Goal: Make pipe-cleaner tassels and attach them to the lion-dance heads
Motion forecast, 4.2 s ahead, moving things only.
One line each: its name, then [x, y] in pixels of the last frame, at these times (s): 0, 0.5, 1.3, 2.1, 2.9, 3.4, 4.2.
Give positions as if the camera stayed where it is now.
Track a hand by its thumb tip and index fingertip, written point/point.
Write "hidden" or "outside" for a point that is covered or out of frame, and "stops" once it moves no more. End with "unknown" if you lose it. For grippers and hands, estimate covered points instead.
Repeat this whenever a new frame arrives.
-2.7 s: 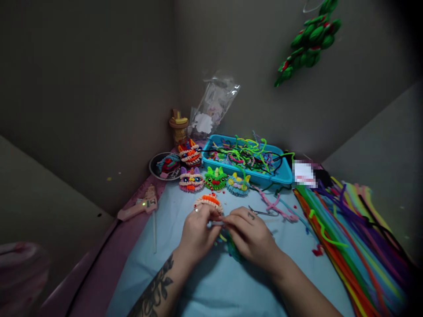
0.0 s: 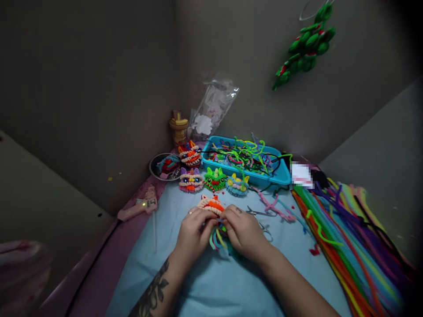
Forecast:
multicolored pipe-cleaner tassel: [219, 235] [219, 233] [217, 229] [218, 227] [214, 224] [214, 227] [217, 227]
left hand: [214, 220]/[218, 220] [204, 225]/[211, 221] [206, 237]/[216, 227] [207, 229]/[216, 221] stops
right hand: [225, 220]/[221, 223] [225, 219]/[221, 223] [228, 221]/[219, 220] [244, 225]/[223, 216] [242, 227]/[218, 220] [230, 230]/[220, 226] [224, 232]/[219, 233]

